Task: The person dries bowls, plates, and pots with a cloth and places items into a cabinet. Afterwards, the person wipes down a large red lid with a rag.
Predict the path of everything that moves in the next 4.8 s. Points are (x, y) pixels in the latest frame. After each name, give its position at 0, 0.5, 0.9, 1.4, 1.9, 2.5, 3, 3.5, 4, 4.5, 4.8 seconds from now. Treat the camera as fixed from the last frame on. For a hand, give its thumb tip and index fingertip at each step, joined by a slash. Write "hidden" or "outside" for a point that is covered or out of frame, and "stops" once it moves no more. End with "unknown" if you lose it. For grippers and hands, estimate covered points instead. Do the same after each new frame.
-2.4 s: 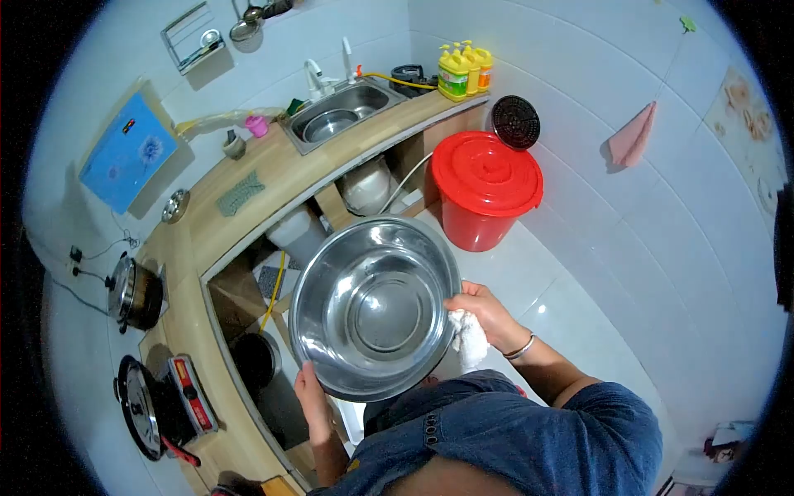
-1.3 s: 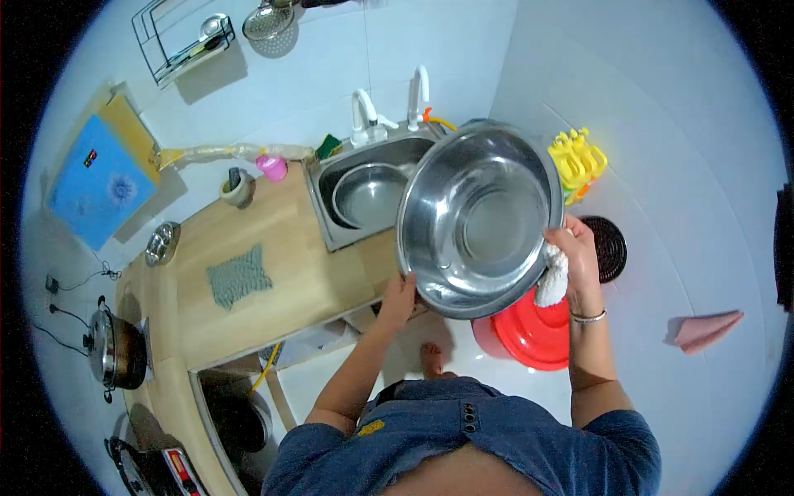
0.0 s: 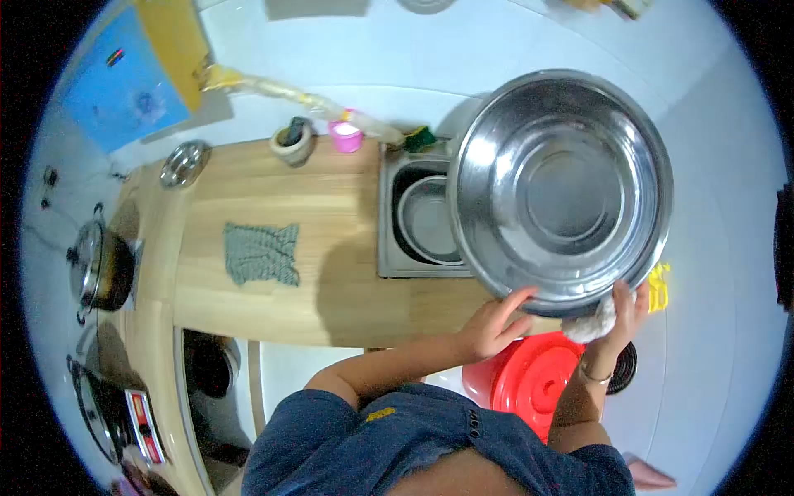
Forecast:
wide steel basin: (561, 192) (353, 232) (344, 226) stops
white cloth: (589, 325) (413, 288) (413, 282) (413, 335) outside outside outside outside outside outside outside
left hand: (527, 323)/(532, 291) (362, 312)/(352, 295) (357, 299)/(345, 284) (358, 426)/(353, 421) outside outside outside outside outside outside outside
right hand: (618, 282)/(627, 263) (415, 252)/(417, 251) (410, 251)/(407, 255) (384, 315)/(394, 329) outside outside outside outside outside outside outside

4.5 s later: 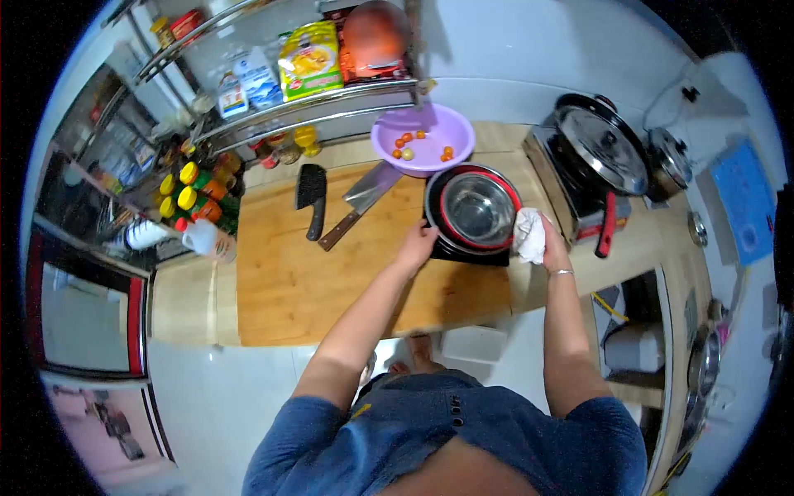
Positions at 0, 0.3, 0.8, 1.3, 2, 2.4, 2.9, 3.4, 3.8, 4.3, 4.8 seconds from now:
white cloth: (530, 236) (518, 243) (367, 271) (294, 242) (329, 232) (400, 248) (345, 262) (239, 298) (243, 276) (270, 277) (271, 274)
large steel bowl: (471, 211) (468, 221) (321, 262) (265, 246) (264, 246) (264, 246) (262, 248) (262, 276) (252, 285) (244, 275) (243, 275)
red plastic bowl: (479, 211) (476, 222) (319, 263) (260, 245) (284, 233) (361, 246) stops
medium steel bowl: (476, 210) (473, 222) (316, 265) (258, 246) (288, 234) (364, 247) stops
left hand: (434, 225)/(434, 225) (434, 238)/(428, 244) (289, 296)/(289, 300) (244, 277)/(245, 280) (271, 257)/(270, 248) (342, 267)/(344, 256) (265, 284)/(271, 277) (258, 327)/(258, 315) (250, 336)/(246, 323) (245, 334)/(240, 314) (237, 339)/(210, 310)
right hand: (539, 211)/(526, 211) (528, 217)/(514, 219) (360, 245)/(354, 256) (282, 221)/(283, 228) (316, 205)/(319, 210) (397, 223)/(398, 228) (342, 242)/(348, 243) (238, 307)/(233, 294) (237, 280)/(240, 267) (259, 261)/(272, 230) (257, 259)/(268, 230)

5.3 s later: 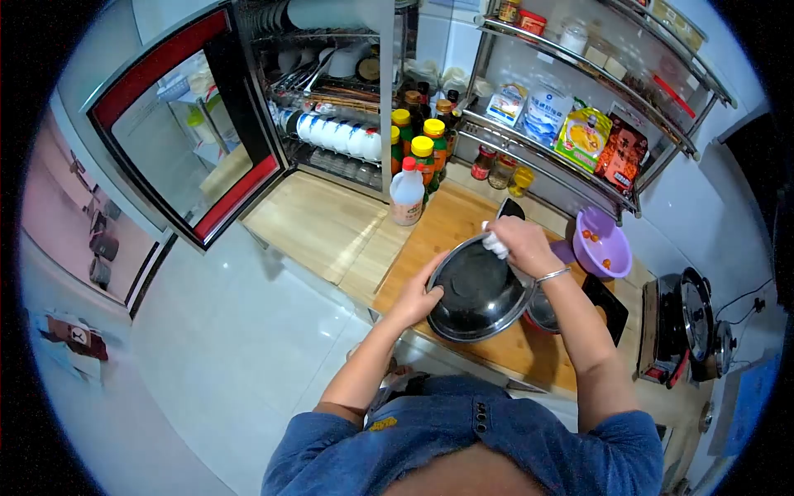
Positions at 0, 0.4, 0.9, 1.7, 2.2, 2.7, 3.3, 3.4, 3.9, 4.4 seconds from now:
white cloth: (495, 243) (498, 266) (447, 330) (531, 248) (518, 253) (453, 290) (523, 286) (500, 299) (484, 311) (501, 324)
large steel bowl: (480, 289) (474, 292) (458, 288) (473, 291) (467, 283) (455, 257) (456, 242) (458, 242) (464, 255) (461, 254)
left hand: (442, 288)/(442, 254) (432, 283)/(435, 272) (408, 276)/(414, 268) (444, 352)/(459, 337) (420, 288)/(438, 296) (405, 263)/(427, 262) (384, 249)/(411, 246) (395, 258)/(418, 250) (466, 300)/(457, 292) (455, 302)/(454, 287)
right hand: (500, 243)/(489, 229) (506, 261)/(509, 238) (451, 332)/(443, 319) (526, 241)/(537, 230) (516, 238)/(508, 242) (451, 316)/(456, 285) (523, 258)/(509, 255) (511, 273)/(494, 262) (501, 291)/(482, 290) (513, 311)/(496, 316)

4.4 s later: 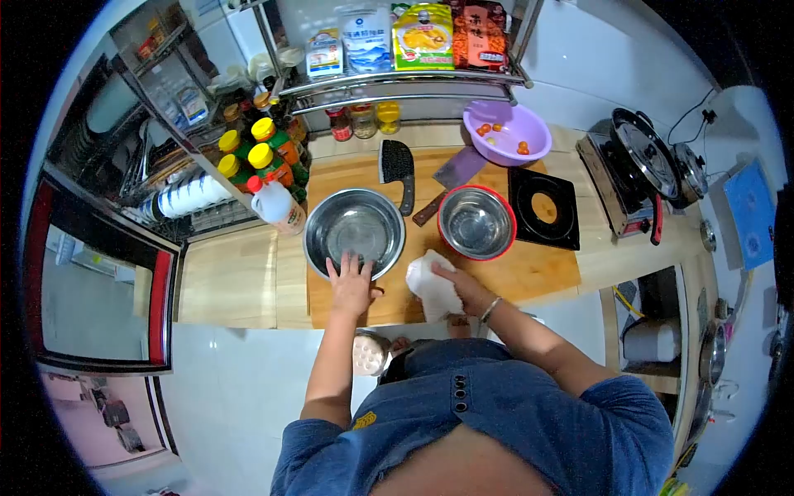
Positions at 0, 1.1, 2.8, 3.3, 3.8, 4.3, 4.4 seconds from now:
white cloth: (432, 284) (531, 224) (510, 235) (474, 259) (451, 256) (445, 240) (428, 243)
medium steel bowl: (475, 222) (487, 205) (439, 213) (441, 188) (439, 224) (466, 250) (458, 246)
left hand: (377, 285)/(367, 271) (482, 207)/(486, 204) (370, 199)/(406, 190) (410, 230)/(429, 213) (380, 218)/(421, 213) (410, 248)/(425, 231) (407, 249)/(425, 234)
right hand: (435, 265)/(424, 277) (534, 224)/(543, 200) (509, 192)/(490, 186) (468, 228)/(453, 222) (471, 271)/(456, 251) (442, 235)/(449, 213) (425, 251)/(424, 228)

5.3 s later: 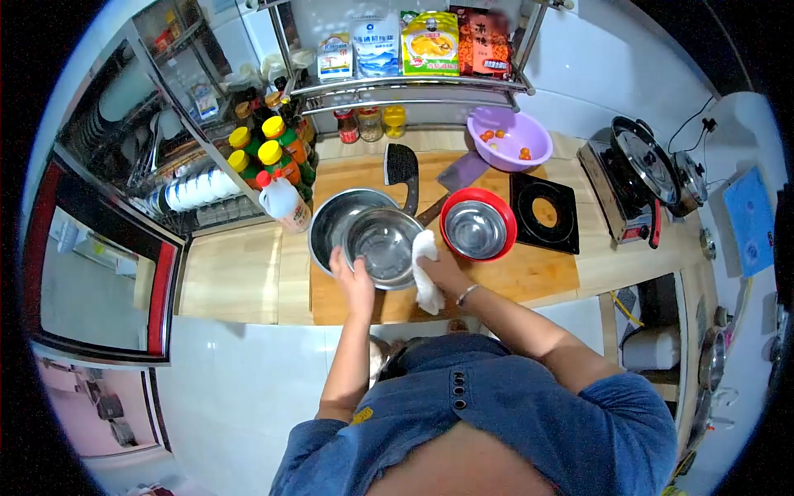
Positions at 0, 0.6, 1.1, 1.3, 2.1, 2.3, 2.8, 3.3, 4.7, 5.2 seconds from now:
white cloth: (426, 270) (409, 260) (501, 253) (508, 257) (527, 206) (518, 218) (515, 208) (472, 234) (470, 240) (418, 250)
red plastic bowl: (478, 221) (478, 221) (477, 209) (481, 206) (513, 192) stops
medium steel bowl: (385, 248) (364, 239) stops
small steel bowl: (475, 229) (475, 229) (474, 220) (484, 224) (539, 200) (516, 190) (524, 201) (499, 201) (457, 237) (452, 259)
right hand: (416, 258)/(417, 259) (403, 244)/(404, 244) (498, 233)/(495, 233) (511, 237)/(506, 239) (533, 186)/(515, 189) (523, 210)/(524, 194) (512, 182)/(509, 172) (482, 240)/(485, 232) (466, 239)/(479, 226) (424, 273)/(425, 264)

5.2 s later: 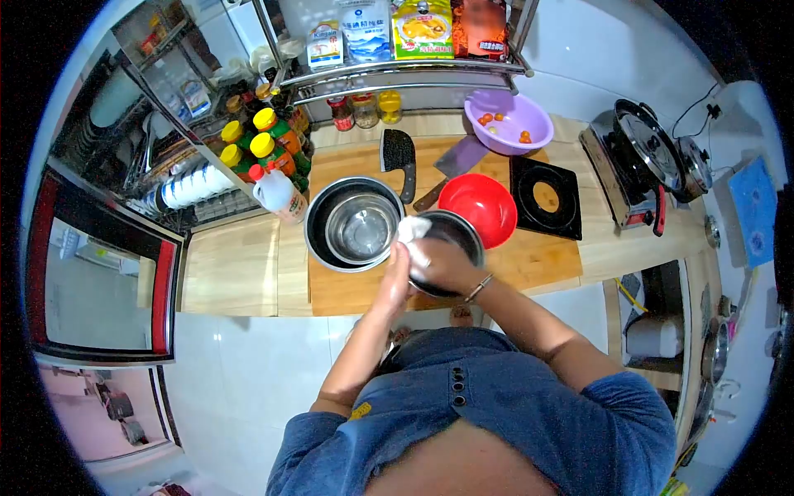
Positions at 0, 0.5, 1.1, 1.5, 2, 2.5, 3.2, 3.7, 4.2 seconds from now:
white cloth: (413, 239) (401, 250) (456, 248) (523, 248) (501, 175) (480, 191) (467, 201) (513, 223) (481, 228)
red plastic bowl: (479, 208) (479, 208) (479, 208) (480, 209) (491, 221) (425, 190) (409, 218) (422, 220) (422, 231)
small steel bowl: (445, 250) (360, 223) (369, 221) stops
left hand: (397, 242)/(397, 231) (332, 223)/(328, 216) (380, 227)/(365, 200) (463, 249)/(473, 235) (484, 238)/(486, 228) (405, 219)/(408, 193) (370, 239)/(378, 214) (374, 237)/(384, 213) (380, 245)/(390, 223)
right hand: (420, 263)/(421, 254) (391, 238)/(395, 223) (449, 229)/(447, 222) (532, 224)/(525, 228) (505, 186)/(498, 170) (471, 221)/(497, 184) (476, 223)/(469, 207) (527, 181)/(489, 178) (473, 261)/(467, 239)

